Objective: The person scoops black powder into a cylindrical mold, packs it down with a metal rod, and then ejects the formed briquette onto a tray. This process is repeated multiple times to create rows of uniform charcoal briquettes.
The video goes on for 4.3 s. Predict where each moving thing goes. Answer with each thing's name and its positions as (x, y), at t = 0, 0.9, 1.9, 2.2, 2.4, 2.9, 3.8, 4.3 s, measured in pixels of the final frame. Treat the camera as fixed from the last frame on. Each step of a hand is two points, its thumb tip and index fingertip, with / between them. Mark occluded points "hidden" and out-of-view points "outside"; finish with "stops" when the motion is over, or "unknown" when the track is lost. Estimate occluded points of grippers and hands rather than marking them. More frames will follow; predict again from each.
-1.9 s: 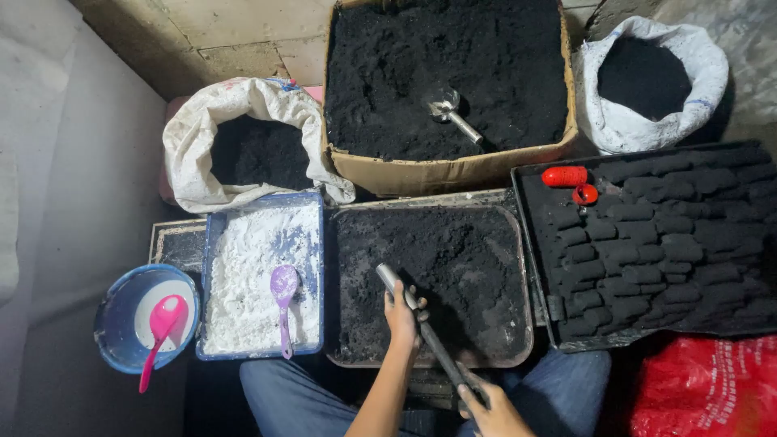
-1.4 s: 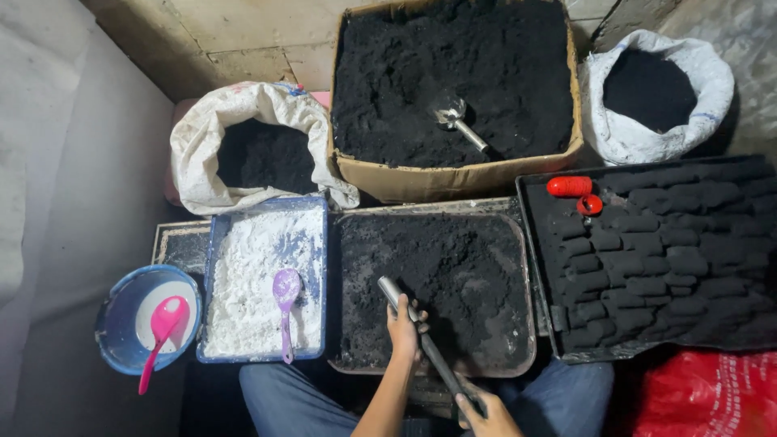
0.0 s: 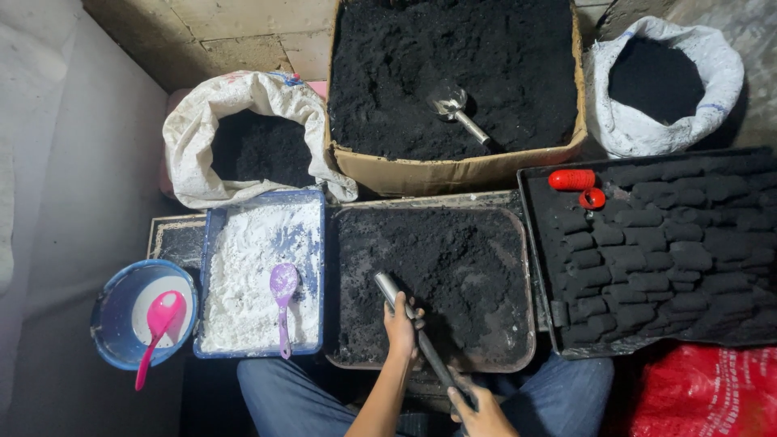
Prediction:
right hand: (450, 386)/(450, 375) (447, 387)/(445, 379) (444, 382)/(445, 367) (443, 378)/(442, 361) (442, 374)/(453, 372) (441, 371)/(444, 363) (438, 372)/(448, 372) (435, 372)/(440, 367)

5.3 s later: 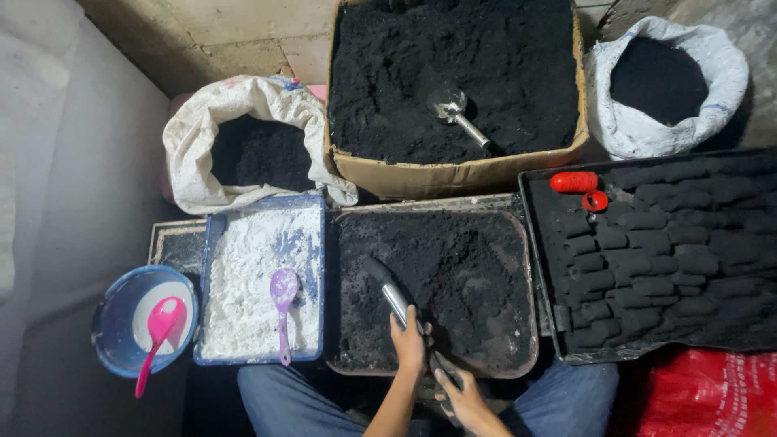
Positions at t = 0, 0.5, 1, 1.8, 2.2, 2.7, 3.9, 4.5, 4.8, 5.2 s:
silver cylindrical metal mold: (398, 305) (397, 315) (357, 321) (370, 322) stops
long dark metal rod: (432, 358) (447, 378) (466, 315) (448, 240) stops
black cylindrical charcoal briquette: (378, 271) (375, 269) (375, 269) (375, 269) (376, 267) (419, 262) (571, 282) (603, 303) stops
left hand: (410, 307)/(410, 307) (408, 314)/(409, 322) (369, 319)/(346, 326) (358, 279)/(378, 263) (366, 277)/(375, 262) (411, 276)/(404, 260) (465, 301)/(462, 271) (444, 319)/(443, 297) (445, 321)/(447, 304) (441, 323)/(443, 306)
right hand: (438, 367)/(441, 368) (460, 400)/(459, 379) (487, 348)/(496, 353) (463, 255)/(465, 235) (463, 249)/(465, 237) (425, 269)/(436, 242) (570, 301)/(577, 273) (612, 324)/(606, 293) (610, 328)/(604, 290) (617, 330)/(610, 295)

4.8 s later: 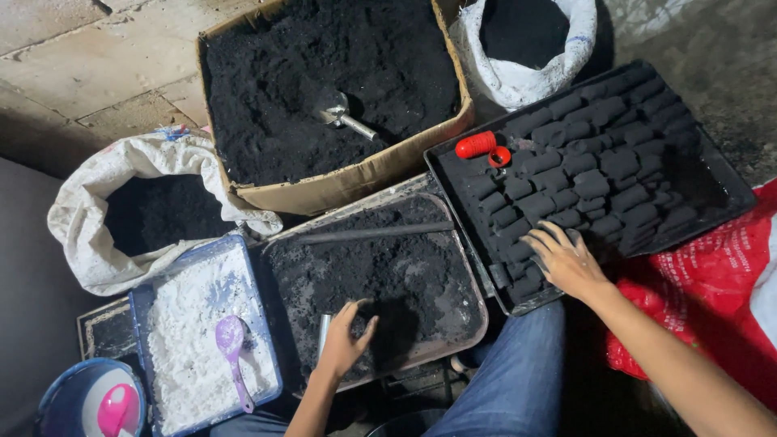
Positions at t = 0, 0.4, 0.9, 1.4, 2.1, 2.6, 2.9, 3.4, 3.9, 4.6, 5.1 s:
silver cylindrical metal mold: (325, 335) (325, 335) (326, 335) (299, 321) (283, 330) stops
long dark metal rod: (375, 232) (375, 232) (375, 232) (375, 232) (377, 227) (356, 227) (360, 238) (333, 228) (280, 208) (260, 212) (263, 221)
black cylindrical charcoal briquette: (522, 250) (523, 251) (478, 187) stops
left hand: (377, 320)/(375, 302) (374, 323)/(372, 305) (341, 342)/(318, 320) (305, 328)/(288, 311) (330, 277)/(319, 262) (312, 252)/(314, 236) (340, 262)/(329, 238) (308, 252)/(297, 256) (269, 235)/(271, 242) (249, 245)/(262, 259) (255, 254)/(263, 260)
right hand: (542, 270)/(524, 238) (546, 271)/(530, 241) (411, 337)/(432, 280) (369, 289)/(383, 250) (414, 227)/(407, 216) (393, 221)/(385, 212) (395, 233)/(382, 222) (392, 235)/(395, 210) (350, 250)/(340, 220) (354, 295)/(333, 272) (334, 291)/(329, 275)

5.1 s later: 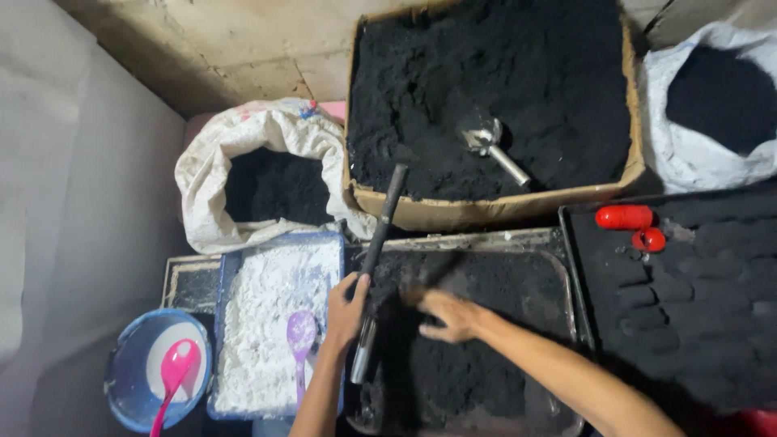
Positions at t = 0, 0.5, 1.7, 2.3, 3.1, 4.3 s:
long dark metal rod: (380, 234) (382, 239) (407, 254) (406, 258) (410, 260) (463, 287)
left hand: (371, 274)/(369, 277) (376, 276)/(371, 278) (391, 287)/(390, 297) (387, 290)/(386, 296) (390, 294)/(384, 299) (439, 294)/(434, 273)
right hand: (424, 328)/(420, 306) (417, 305)/(411, 282) (478, 298)/(500, 270) (453, 340)/(440, 318) (401, 309)/(396, 285) (460, 391)/(475, 321)

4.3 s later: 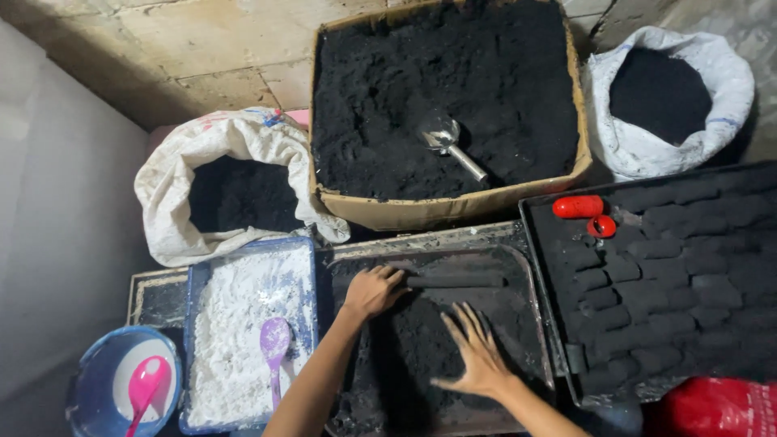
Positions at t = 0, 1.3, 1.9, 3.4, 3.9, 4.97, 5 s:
long dark metal rod: (431, 282) (419, 269) stops
left hand: (408, 290)/(403, 270) (451, 310)/(427, 281) (454, 310)/(434, 270) (359, 371)/(356, 347) (342, 368)/(317, 349) (348, 374)/(320, 357) (349, 374)/(320, 357)
right hand: (431, 383)/(443, 313) (460, 329)/(442, 288) (452, 335)/(455, 278) (394, 411)/(385, 364) (349, 379)/(342, 337) (363, 346)/(380, 303) (365, 342)/(387, 300)

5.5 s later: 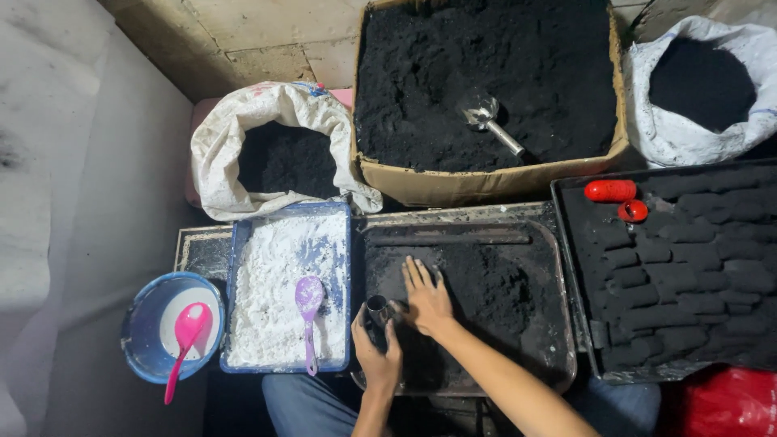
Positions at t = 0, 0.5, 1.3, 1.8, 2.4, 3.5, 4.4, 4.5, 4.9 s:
silver cylindrical metal mold: (376, 319) (383, 325) (399, 265) (395, 280) (390, 282) (429, 297) (431, 299) (431, 298) (420, 281)
left hand: (388, 323)/(363, 305) (392, 324)/(377, 305) (398, 274)/(399, 244) (400, 289)/(395, 259) (394, 290)/(391, 261) (451, 295)/(437, 286) (446, 295)/(441, 294) (445, 294)/(440, 292) (416, 317)/(407, 272)
right hand: (387, 301)/(405, 264) (437, 314)/(435, 285) (463, 305)/(468, 283) (472, 307)/(474, 287) (478, 326)/(481, 301) (473, 307)/(478, 277) (451, 259)/(450, 274) (459, 257)/(457, 273) (489, 262)/(510, 278)

